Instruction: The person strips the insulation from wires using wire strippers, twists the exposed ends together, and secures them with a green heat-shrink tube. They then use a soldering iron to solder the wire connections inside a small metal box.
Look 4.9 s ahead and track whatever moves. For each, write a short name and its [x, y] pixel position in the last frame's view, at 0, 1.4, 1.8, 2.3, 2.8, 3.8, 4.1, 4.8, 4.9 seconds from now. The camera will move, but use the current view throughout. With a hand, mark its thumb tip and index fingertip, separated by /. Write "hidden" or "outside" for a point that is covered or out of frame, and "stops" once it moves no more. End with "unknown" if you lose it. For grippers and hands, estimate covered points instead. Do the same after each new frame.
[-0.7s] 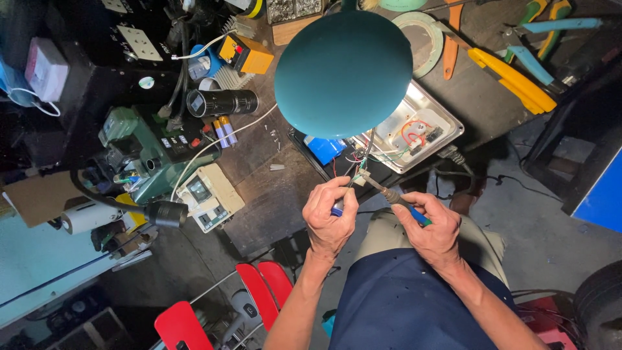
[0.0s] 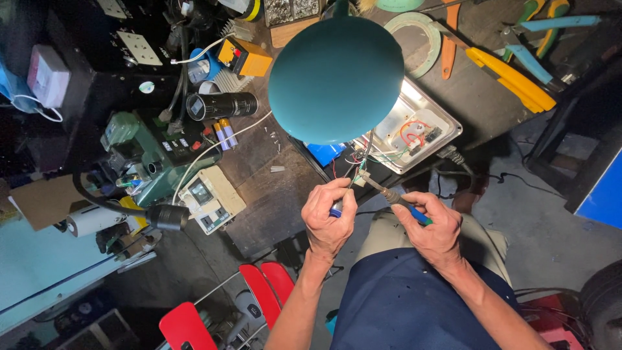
soldering iron with blue-green handle: [396, 198] [398, 199] [397, 199] [398, 200] [397, 200] [399, 202] [403, 202] [392, 214] [392, 213]
right hand: [395, 203]/[406, 198] [395, 203]/[407, 196] [395, 202]/[406, 196] [396, 204]/[406, 198] [396, 204]/[406, 198] [397, 206]/[407, 201] [404, 208]/[410, 200] [405, 216]/[395, 229] [405, 216]/[395, 228]

